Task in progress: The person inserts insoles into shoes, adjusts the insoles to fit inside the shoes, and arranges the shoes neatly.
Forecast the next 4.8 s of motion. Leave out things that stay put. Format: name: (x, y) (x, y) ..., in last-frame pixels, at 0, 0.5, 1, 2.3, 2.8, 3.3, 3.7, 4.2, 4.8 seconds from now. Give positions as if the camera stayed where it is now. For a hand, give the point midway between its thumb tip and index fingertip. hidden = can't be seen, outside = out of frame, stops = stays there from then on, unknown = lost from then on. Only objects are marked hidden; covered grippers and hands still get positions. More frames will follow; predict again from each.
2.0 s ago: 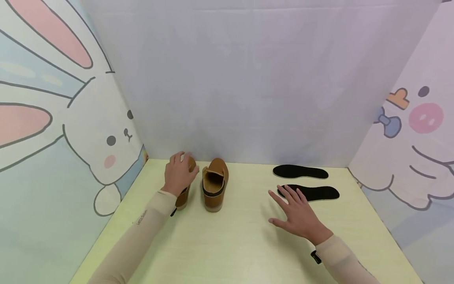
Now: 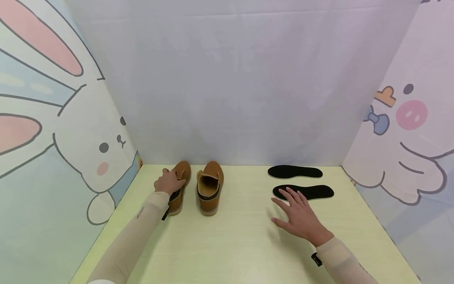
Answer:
brown leather shoe: (178, 187) (176, 182) (174, 169) (232, 160) (244, 175) (246, 187) (246, 192) (247, 194) (250, 198)
left hand: (178, 178) (175, 174) (175, 161) (237, 155) (249, 172) (251, 184) (252, 189) (249, 178) (241, 190)

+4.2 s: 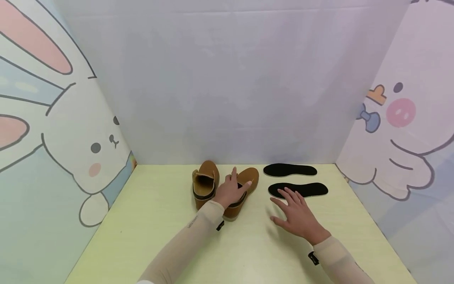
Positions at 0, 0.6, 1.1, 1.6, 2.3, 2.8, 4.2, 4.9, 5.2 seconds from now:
brown leather shoe: (241, 192) (244, 196) (251, 197) stops
left hand: (243, 177) (236, 189) (241, 195) (233, 187) (236, 189) (244, 186) (248, 206) (252, 206) (252, 200)
right hand: (273, 211) (272, 210) (270, 205) (258, 206) (271, 199) (269, 192) (266, 186) (266, 197) (266, 197)

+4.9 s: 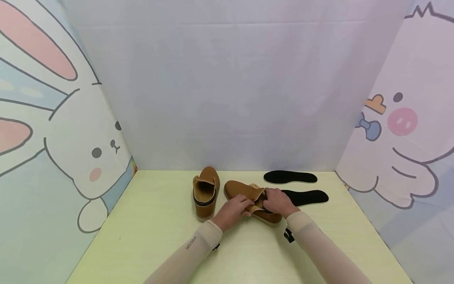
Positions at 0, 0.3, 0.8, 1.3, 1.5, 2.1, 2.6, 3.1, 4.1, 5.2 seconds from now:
left hand: (254, 212) (254, 206) (258, 207) (253, 206) (251, 204) stops
right hand: (267, 203) (267, 203) (267, 203) (267, 200) (267, 200) (267, 200) (267, 202) (265, 196) (301, 200) (300, 211)

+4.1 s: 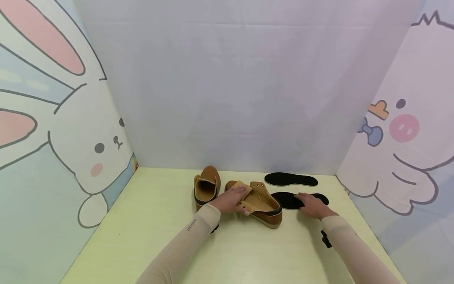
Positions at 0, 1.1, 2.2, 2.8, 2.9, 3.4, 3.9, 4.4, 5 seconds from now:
black insole: (299, 200) (297, 205) (283, 200) (283, 200) (282, 200) (274, 202) (267, 199) (259, 201) (251, 198)
right hand: (301, 203) (299, 213) (289, 203) (281, 204) (279, 204) (272, 207) (264, 205) (257, 203) (251, 203)

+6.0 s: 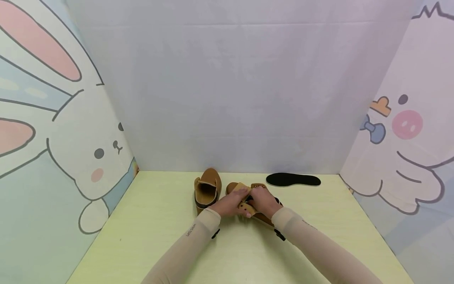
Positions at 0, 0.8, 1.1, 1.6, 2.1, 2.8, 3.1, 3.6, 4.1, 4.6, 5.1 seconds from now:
black insole: (250, 200) (254, 201) (255, 202) (256, 203) (257, 203) (256, 204) (256, 203) (255, 202) (254, 202) (263, 208) (263, 208)
right hand: (249, 203) (261, 213) (261, 213) (270, 216) (273, 216) (272, 216) (270, 215) (266, 213) (263, 209) (266, 194) (270, 195)

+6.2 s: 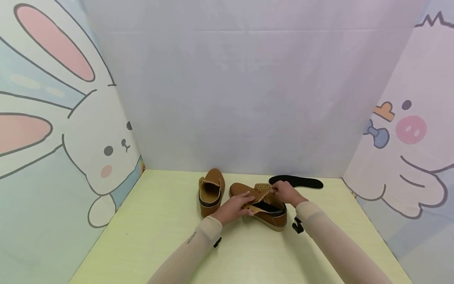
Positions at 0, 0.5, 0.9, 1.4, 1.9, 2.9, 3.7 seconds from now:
brown leather shoe: (259, 206) (259, 206) (260, 206) (261, 206) (260, 206) (261, 205) (262, 197)
left hand: (255, 208) (255, 208) (253, 198) (254, 194) (257, 194) (259, 205) (263, 196)
right hand: (274, 196) (275, 197) (272, 194) (272, 195) (279, 198) (297, 207) (299, 207)

